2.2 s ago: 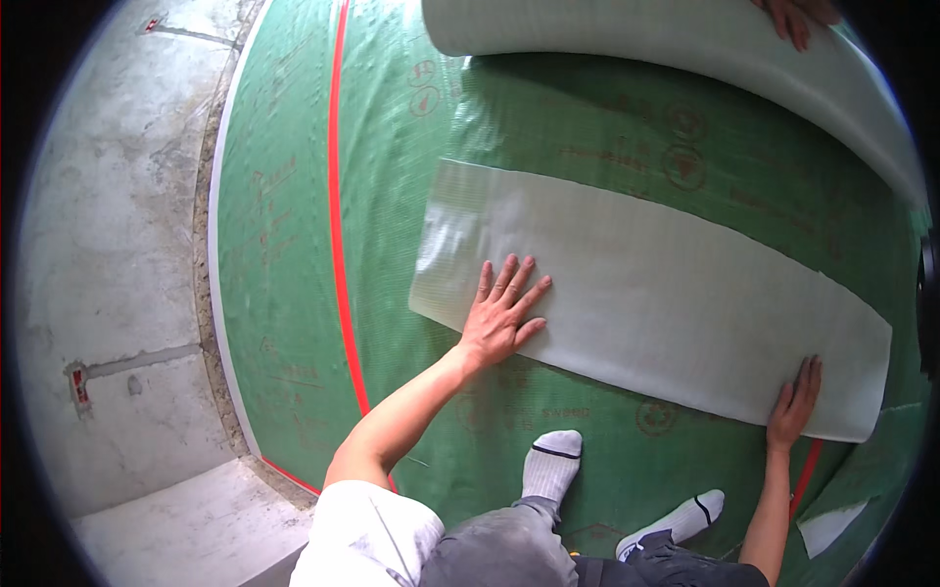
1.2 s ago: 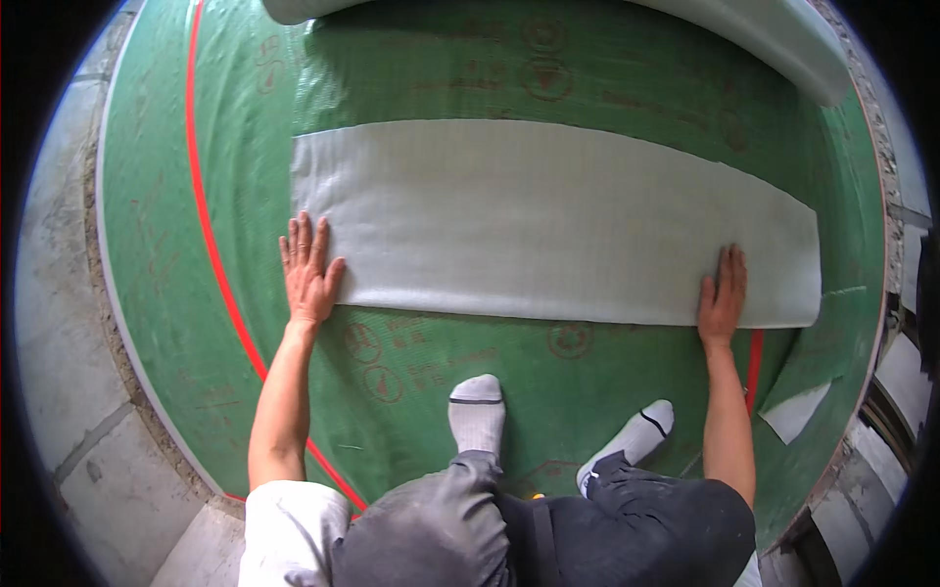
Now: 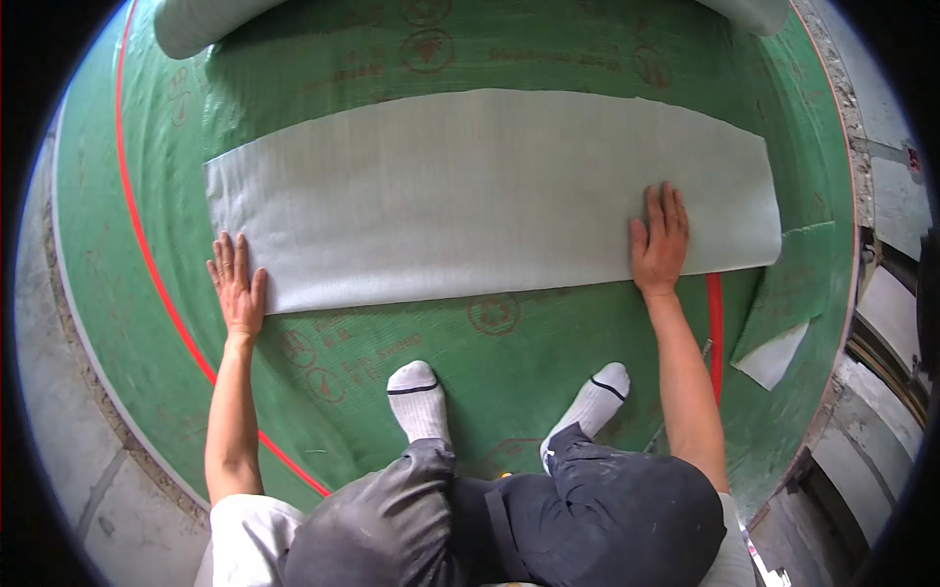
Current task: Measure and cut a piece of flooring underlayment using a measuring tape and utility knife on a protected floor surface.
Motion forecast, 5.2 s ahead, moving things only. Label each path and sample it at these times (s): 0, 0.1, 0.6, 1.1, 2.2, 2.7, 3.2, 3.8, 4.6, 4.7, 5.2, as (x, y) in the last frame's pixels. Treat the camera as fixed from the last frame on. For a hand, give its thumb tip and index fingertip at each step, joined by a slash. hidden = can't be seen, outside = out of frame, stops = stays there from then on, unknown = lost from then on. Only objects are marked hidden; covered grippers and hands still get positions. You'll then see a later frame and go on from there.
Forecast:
blue tape measure: (699, 427) (699, 427) (699, 427) (699, 427) (699, 427) (699, 427) (618, 472) (626, 457) (670, 330) (672, 331) (667, 336)
green and white underlayment scrap: (784, 304) (784, 304) (784, 304) (784, 304) (784, 304) (807, 304) (813, 318) stops
left hand: (261, 267)/(238, 234) (267, 263)/(238, 232) (566, 286)/(571, 232) (316, 283)/(286, 243) (493, 302)/(514, 262) (503, 303)/(517, 259) (581, 278)/(617, 257) (572, 281)/(602, 254) (568, 274)/(603, 260) (567, 273)/(603, 260) (574, 278)/(604, 264)

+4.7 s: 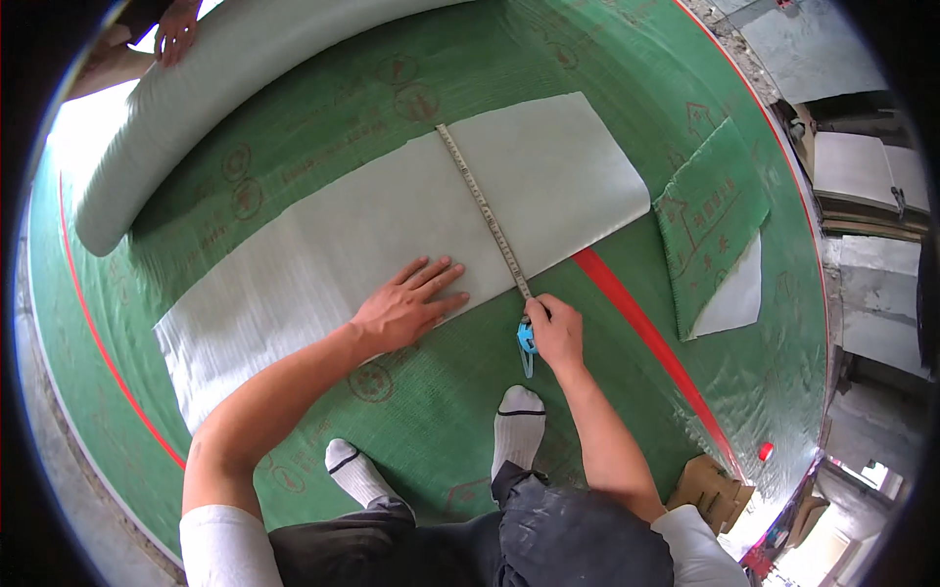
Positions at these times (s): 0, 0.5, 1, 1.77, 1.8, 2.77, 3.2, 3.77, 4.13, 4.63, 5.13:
blue tape measure: (526, 336) (529, 342) (533, 340) (661, 438) (660, 435) (683, 416) stops
yellow utility knife: (473, 527) (473, 527) (473, 527) (473, 527) (473, 527) (473, 527) (473, 527) (473, 527) (522, 506) (594, 467) (600, 329)
left hand: (436, 321)/(464, 295) (445, 323)/(468, 297) (441, 320)/(467, 295) (418, 296)/(446, 268) (412, 294)/(441, 265) (375, 263)/(383, 232) (322, 268)/(325, 238) (320, 260)/(325, 241) (362, 252)/(367, 238) (337, 283)/(342, 272) (364, 281)/(373, 272)
right hand: (530, 299)/(529, 308) (536, 307)/(534, 318) (537, 303)/(533, 312) (664, 416)/(666, 416) (665, 415)/(670, 416) (529, 480)/(528, 475) (513, 463)/(513, 456) (480, 541)/(479, 520) (497, 525)/(491, 503) (606, 461)/(612, 460) (633, 318)/(623, 296)

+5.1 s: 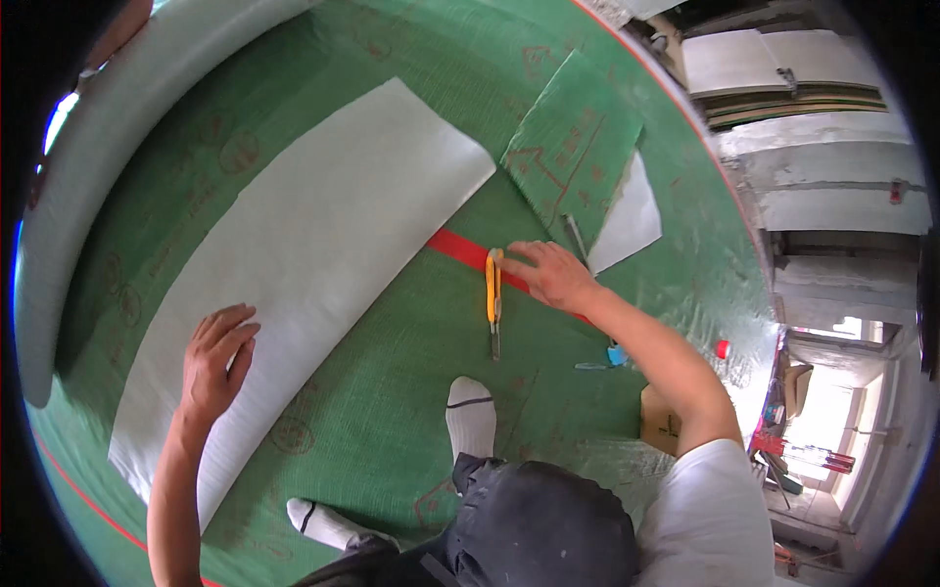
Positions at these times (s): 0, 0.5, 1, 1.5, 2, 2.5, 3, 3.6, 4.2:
yellow utility knife: (493, 296) (523, 287) (555, 192) (539, 183) (536, 178) (529, 174) (522, 176) (524, 178) (543, 185)
left hand: (247, 340)/(251, 329) (430, 228)/(459, 187) (460, 227)/(481, 185) unknown
right hand: (527, 273)/(508, 255) (529, 310)/(523, 294) (551, 230)/(556, 213) (546, 217)/(548, 197) (550, 204)/(547, 184) (543, 191)/(534, 172) (537, 194)/(528, 175) (539, 197)/(530, 177) (556, 220)/(554, 199)

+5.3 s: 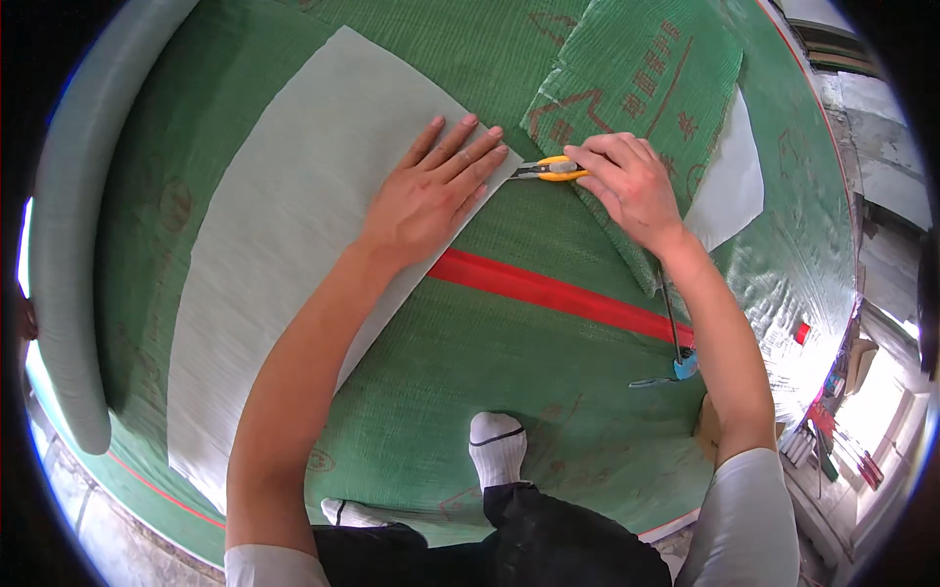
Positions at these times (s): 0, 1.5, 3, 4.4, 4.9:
yellow utility knife: (549, 169) (541, 196) (521, 200) (492, 246) (465, 274)
left hand: (481, 187)/(503, 144) (486, 185)/(506, 143) (483, 177)/(510, 141) (494, 180)/(515, 138) (503, 178)/(527, 138)
right hand: (585, 183)/(572, 152) (575, 205)/(560, 178) (554, 215)/(540, 183) (526, 259)/(506, 231) (503, 281)/(480, 252)

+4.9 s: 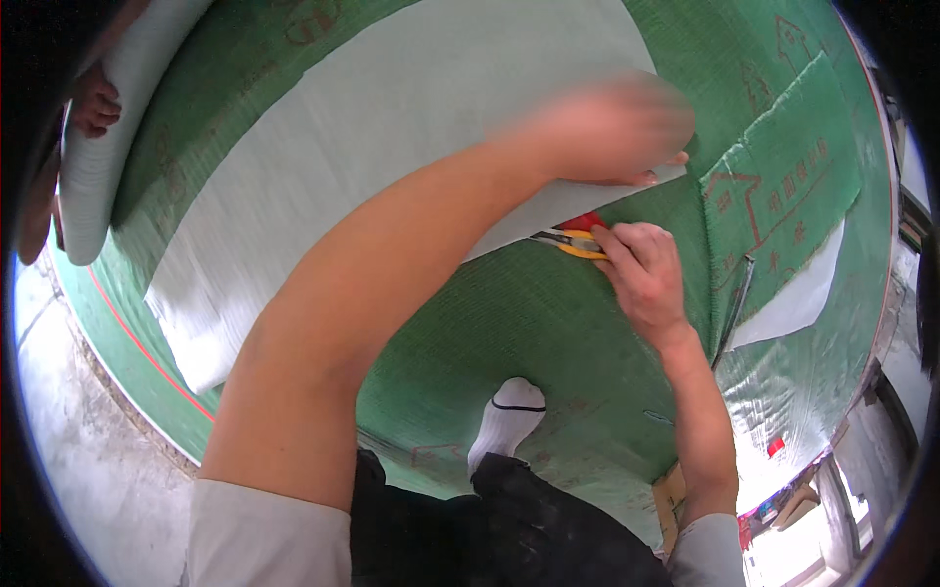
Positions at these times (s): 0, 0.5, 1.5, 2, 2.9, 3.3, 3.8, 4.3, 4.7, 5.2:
yellow utility knife: (574, 242) (523, 254) (496, 267) (514, 262) (502, 263) (504, 267) (497, 268) (504, 267) (463, 276) (460, 295)
left hand: (646, 179)/(684, 159) (649, 175)/(683, 155) (648, 176)/(684, 158) (482, 242)/(528, 212) (496, 231)/(539, 204) (500, 230)/(540, 205) (505, 222)/(547, 198) stops
right hand: (603, 267)/(601, 231) (561, 277)/(554, 239) (533, 288)/(523, 255) (541, 278)/(533, 245) (536, 285)/(526, 253) (528, 286)/(515, 255) (527, 287)/(512, 259) (526, 285)/(514, 256) (492, 290)/(477, 263) (479, 309)/(468, 281)

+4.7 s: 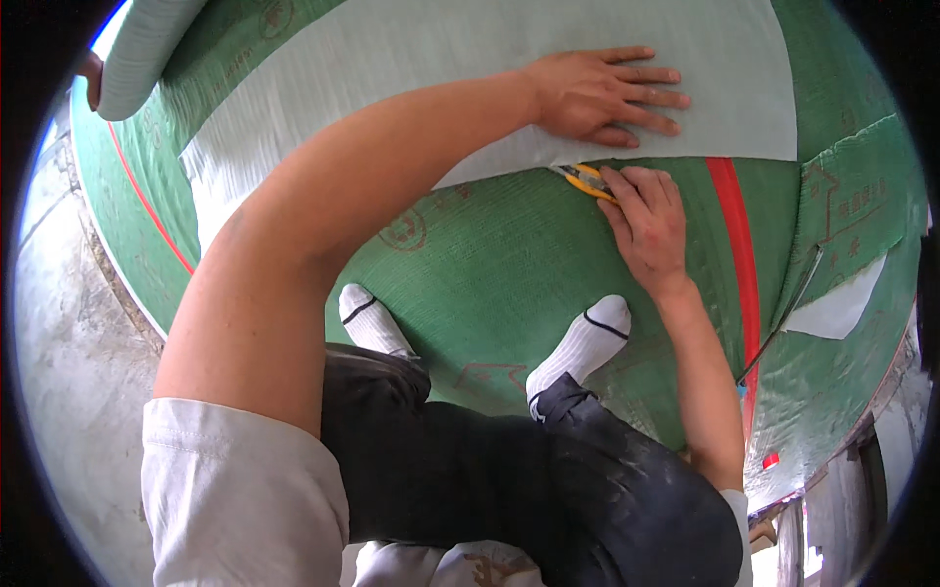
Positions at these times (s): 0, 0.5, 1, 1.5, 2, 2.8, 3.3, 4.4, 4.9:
yellow utility knife: (587, 181) (580, 198) (527, 192) (518, 198) (515, 192) (536, 198) (513, 198) (469, 202) (466, 200)
left hand: (634, 144)/(678, 136) (641, 144)/(684, 136) (643, 145)/(685, 135) (651, 143)/(691, 134) (495, 173)/(543, 149) (470, 171)/(510, 147) unknown
right hand: (609, 204)/(609, 170) (594, 218)/(595, 185) (555, 223)/(552, 186) (538, 224)/(533, 187) (540, 215)/(535, 182) (554, 220)/(546, 187) (538, 225)/(527, 191) (500, 223)/(487, 194) (488, 218)/(475, 191)

